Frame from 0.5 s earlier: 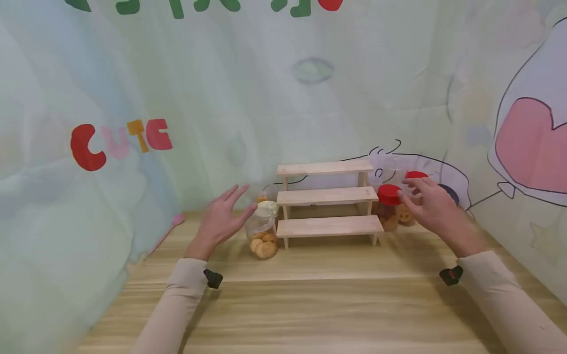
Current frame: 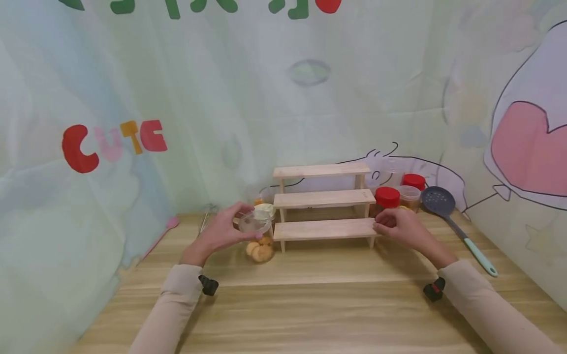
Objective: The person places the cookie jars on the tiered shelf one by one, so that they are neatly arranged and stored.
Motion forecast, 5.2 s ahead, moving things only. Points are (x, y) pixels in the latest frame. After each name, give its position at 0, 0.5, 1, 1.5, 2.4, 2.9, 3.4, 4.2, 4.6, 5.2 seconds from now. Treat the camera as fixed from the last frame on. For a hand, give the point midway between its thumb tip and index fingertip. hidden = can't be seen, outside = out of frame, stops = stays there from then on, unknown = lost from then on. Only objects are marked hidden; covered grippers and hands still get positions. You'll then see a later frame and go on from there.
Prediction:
wide clear jar of small round cookies: (258, 239) (257, 238) (261, 214) (288, 165) (341, 156) (347, 152) (355, 151) stops
short cookie jar with gold lid: (265, 213) (265, 213) (265, 213) (265, 213) (265, 213) (265, 213) (265, 213) (265, 213) (265, 213) (261, 225)
left hand: (249, 223) (248, 224) (252, 193) (277, 150) (329, 146) (334, 162) (337, 165) (296, 172) (258, 180) (254, 207)

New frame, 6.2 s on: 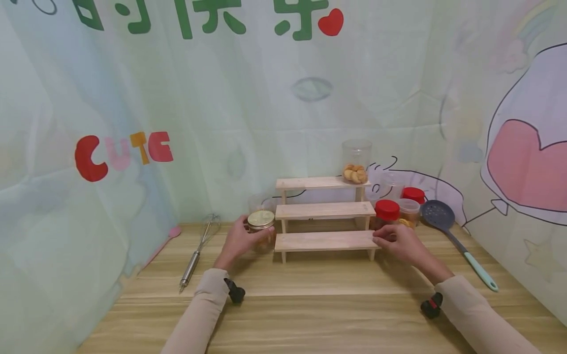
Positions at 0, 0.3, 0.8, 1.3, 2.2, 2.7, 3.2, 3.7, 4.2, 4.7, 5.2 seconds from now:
short cookie jar with gold lid: (261, 229) (259, 220) (259, 205) (283, 176) (321, 170) (324, 169) stops
left hand: (253, 222) (250, 213) (252, 196) (272, 168) (308, 169) (315, 174) (314, 175) (310, 173) (263, 175) (251, 194) (251, 201)

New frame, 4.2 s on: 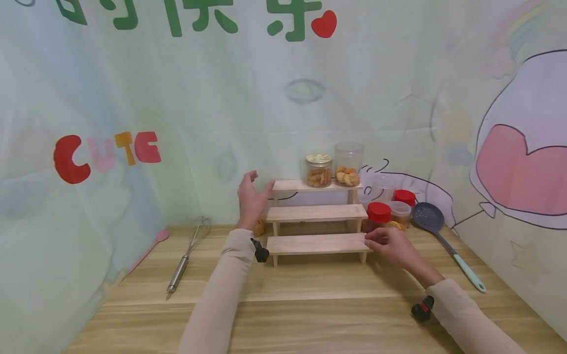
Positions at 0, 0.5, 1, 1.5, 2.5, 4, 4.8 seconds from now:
clear jar of yellow cookies: (259, 224) (259, 224) (254, 219) (253, 215) (259, 167) (287, 168) (287, 168)
left hand: (255, 176) (242, 196) (243, 203) (240, 198) (248, 149) (275, 176) (259, 192)

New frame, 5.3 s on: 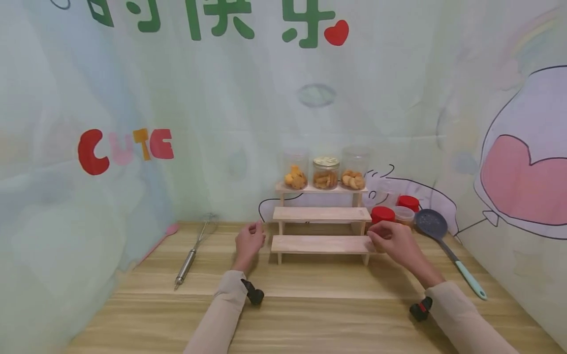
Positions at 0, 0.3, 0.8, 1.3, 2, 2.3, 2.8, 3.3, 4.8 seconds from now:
red-lidded jar of brown and golden cookies: (381, 219) (382, 227) (380, 228) (380, 228) (384, 222) (386, 214) (370, 200) (335, 196) (310, 196)
left hand: (251, 222) (261, 229) (266, 232) stops
right hand: (357, 232) (366, 210) (370, 211) (370, 210) (374, 203) (375, 194) (359, 180) (324, 176) (316, 172)

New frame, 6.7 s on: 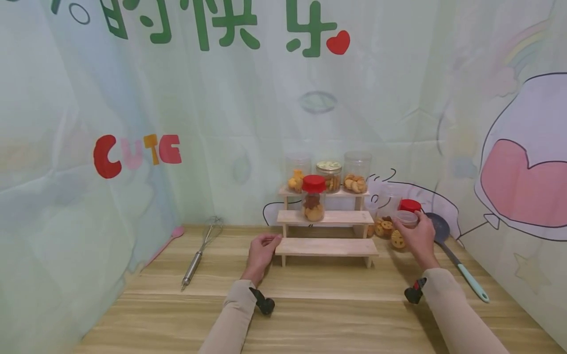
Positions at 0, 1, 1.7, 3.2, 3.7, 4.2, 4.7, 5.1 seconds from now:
small cookie jar with translucent lid: (401, 231) (397, 215) (375, 196) (334, 200) stops
right hand: (393, 216) (390, 197) (366, 180) (322, 184) (320, 183) (325, 182) (372, 176) (399, 183)

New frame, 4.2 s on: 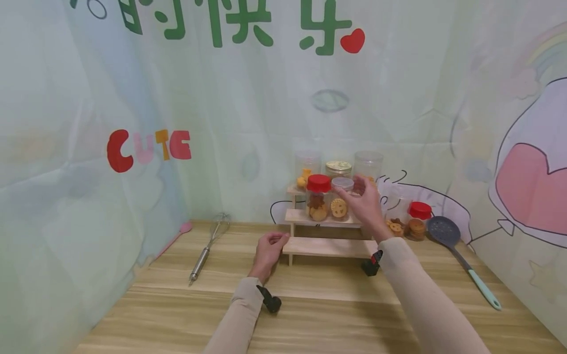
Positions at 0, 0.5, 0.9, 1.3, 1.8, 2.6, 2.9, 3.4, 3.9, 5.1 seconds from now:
red-lidded jar of round brown biscuits: (418, 221) (418, 221) (418, 221) (418, 221) (415, 218) (415, 219) (418, 214) (428, 197) (415, 180) (358, 197)
right hand: (334, 182) (383, 177) (410, 185) (419, 197) (412, 204) (412, 206) (416, 201) (427, 180) (412, 164) (351, 182)

